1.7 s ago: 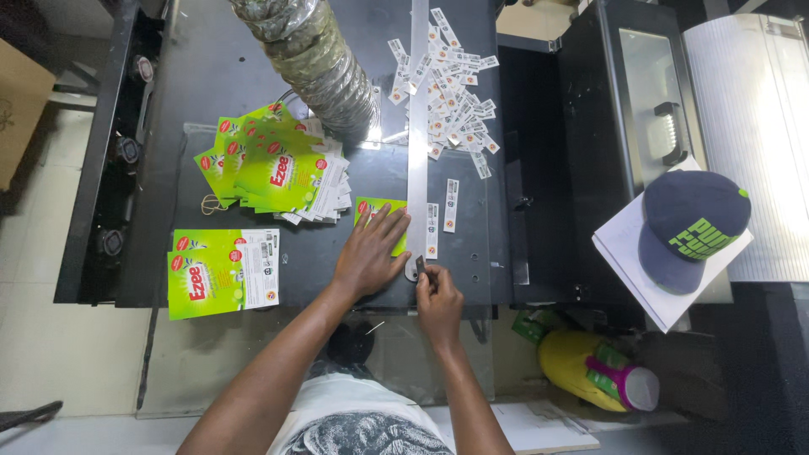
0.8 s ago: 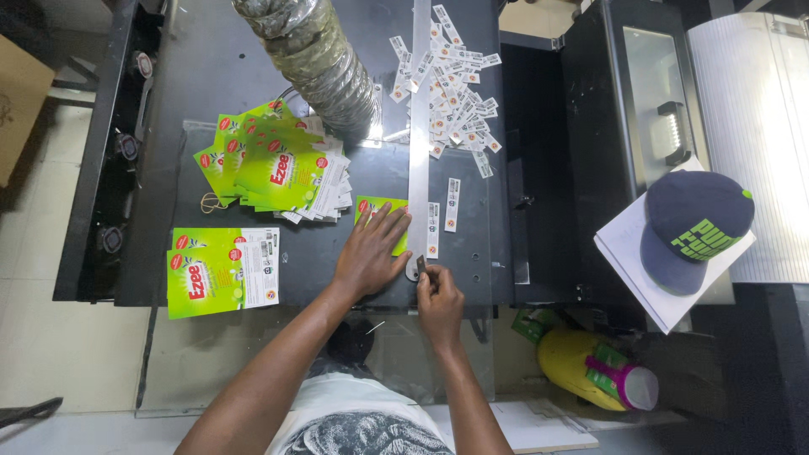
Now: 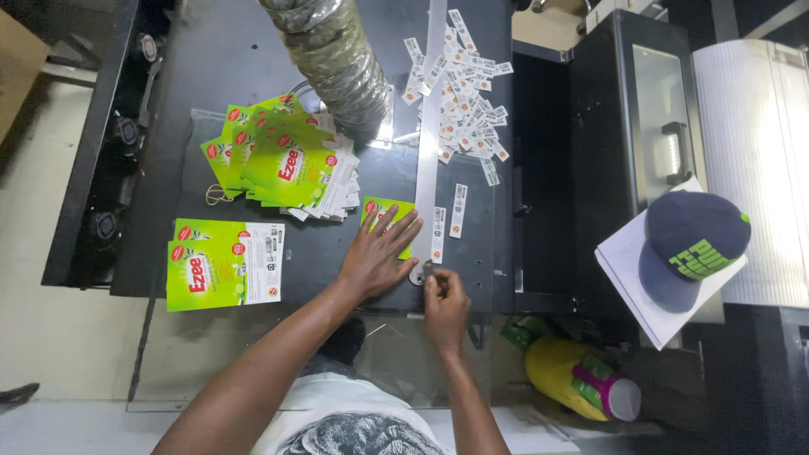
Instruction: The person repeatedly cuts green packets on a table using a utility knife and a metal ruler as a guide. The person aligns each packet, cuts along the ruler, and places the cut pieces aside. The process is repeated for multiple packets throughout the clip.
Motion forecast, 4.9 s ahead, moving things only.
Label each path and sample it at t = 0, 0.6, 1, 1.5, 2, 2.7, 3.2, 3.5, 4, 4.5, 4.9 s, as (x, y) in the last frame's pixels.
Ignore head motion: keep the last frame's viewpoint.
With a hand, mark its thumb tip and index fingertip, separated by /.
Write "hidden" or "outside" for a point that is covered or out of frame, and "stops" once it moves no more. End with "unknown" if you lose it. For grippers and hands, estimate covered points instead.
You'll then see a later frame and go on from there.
utility knife blade: (429, 273) (442, 204) (442, 234) (440, 265) (442, 218) (453, 202) (469, 256) (437, 269) (422, 262) stops
green Ezee packet: (394, 229) (396, 228) (397, 228) (395, 229) (397, 227) (395, 228) (385, 245) (388, 249) (368, 276) (364, 287) (350, 267)
white printed packet strip: (439, 235) (439, 235) (439, 235) (439, 235) (439, 235) (449, 190) (449, 170) stops
left hand: (418, 260)/(422, 224) (424, 271)/(425, 223) (423, 270)/(425, 223) (422, 271)/(423, 224) (421, 270)/(425, 221) (426, 269)/(421, 222) (404, 268)/(403, 234) (402, 288)/(406, 241) (379, 307)/(379, 269) (384, 313)/(373, 281) (342, 290)/(357, 268)
right hand: (435, 280)/(435, 277) (441, 206)/(438, 196) (436, 231)/(433, 226) (439, 267)/(440, 262) (442, 216)/(438, 209) (456, 205)/(457, 199) (477, 248)/(479, 247) (444, 265)/(441, 261) (432, 264)/(429, 264) stops

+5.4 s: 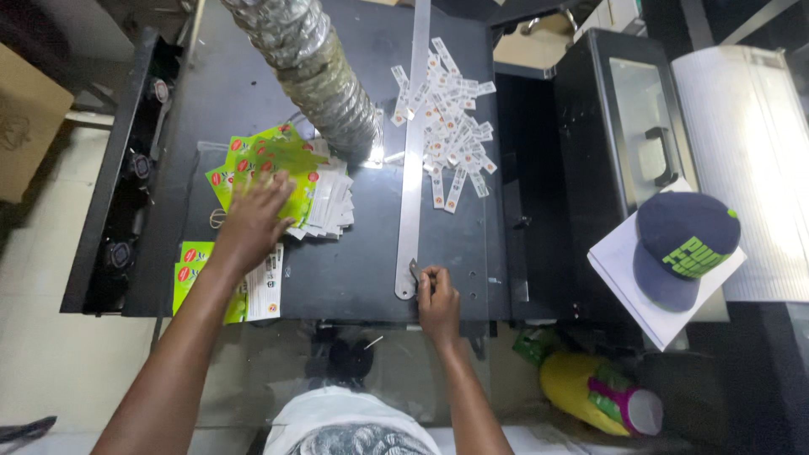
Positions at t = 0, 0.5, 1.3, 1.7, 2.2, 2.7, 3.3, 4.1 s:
green Ezee packet: (227, 291) (230, 293) (383, 247) (390, 244) (386, 234) stops
left hand: (294, 218)/(296, 185) (225, 330)/(246, 309) (375, 295)/(390, 285) (385, 267)/(394, 241) (390, 259)/(403, 230) (405, 258)/(408, 231) stops

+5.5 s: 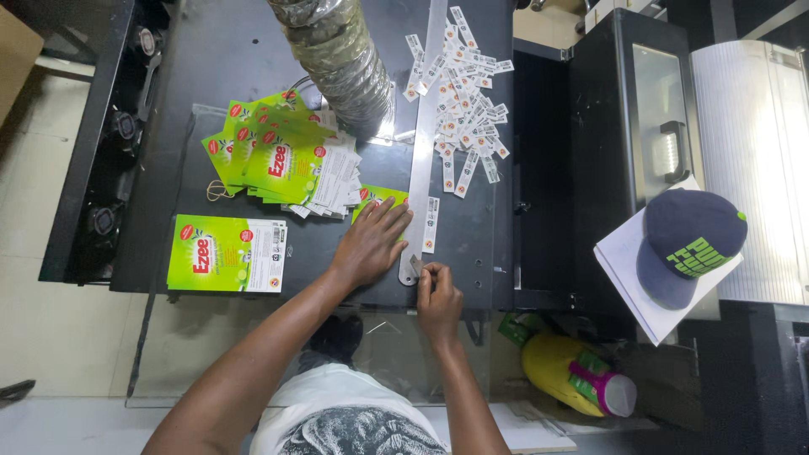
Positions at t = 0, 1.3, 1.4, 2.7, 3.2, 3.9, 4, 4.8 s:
utility knife blade: (417, 268) (416, 267) (416, 267) (436, 200) (434, 207) (442, 229) (441, 205) (433, 262)
left hand: (409, 242)/(414, 217) (411, 241)/(413, 216) (410, 241)/(413, 216) (415, 264)/(420, 209) stops
right hand: (428, 272)/(426, 272) (428, 271)/(425, 271) (427, 272)/(424, 271) (435, 196)/(432, 196) (431, 205)/(425, 205) (440, 229)/(441, 228) (442, 204)/(441, 201) (437, 259)/(437, 250)

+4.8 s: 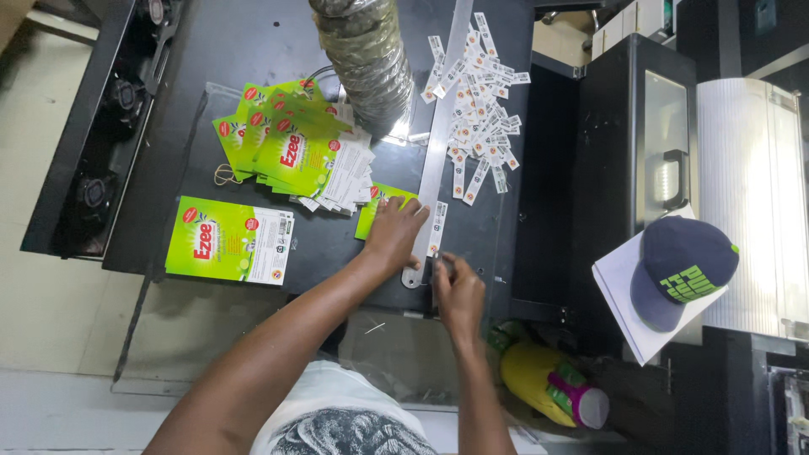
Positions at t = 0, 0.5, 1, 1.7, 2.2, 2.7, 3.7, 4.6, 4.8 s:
long metal ruler: (437, 140) (444, 133) (446, 127) stops
utility knife blade: (437, 268) (424, 266) (423, 266) (426, 270) (472, 268) (476, 174) (491, 286) (423, 288) (423, 294)
green Ezee packet: (396, 217) (382, 241) (353, 274) (312, 164) stops
green Ezee packet: (229, 241) (229, 241) (229, 241) (229, 241) (229, 241) (229, 241) (247, 238) (380, 242) (391, 238)
white printed packet strip: (437, 229) (431, 245) (424, 234) (423, 234) (470, 228) (480, 153) hidden hidden hidden
left hand: (415, 265)/(427, 212) (404, 275)/(403, 234) (385, 302)/(380, 271) (346, 193)/(344, 154) (415, 301)/(426, 268) (413, 303)/(421, 271) (251, 269)/(268, 253) (390, 274)/(404, 254) (397, 261)/(413, 238)
right hand: (442, 265)/(442, 256) (435, 257)/(435, 250) (436, 253)/(437, 246) (433, 256)/(428, 249) (492, 255)/(485, 258) (485, 168)/(481, 174) (508, 278)/(499, 280) (427, 272)/(426, 279) (428, 276)/(424, 284)

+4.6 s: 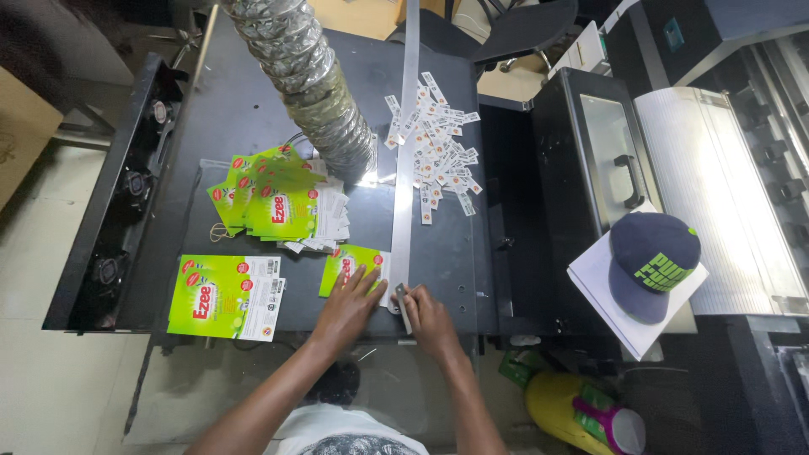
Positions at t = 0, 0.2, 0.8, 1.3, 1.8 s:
long metal ruler: (406, 164) (407, 164) (405, 173) (404, 185) (404, 185)
green Ezee packet: (362, 276) (371, 270) (378, 263) stops
left hand: (375, 304)/(386, 284) (380, 291)/(391, 267) (389, 278)/(396, 256) stops

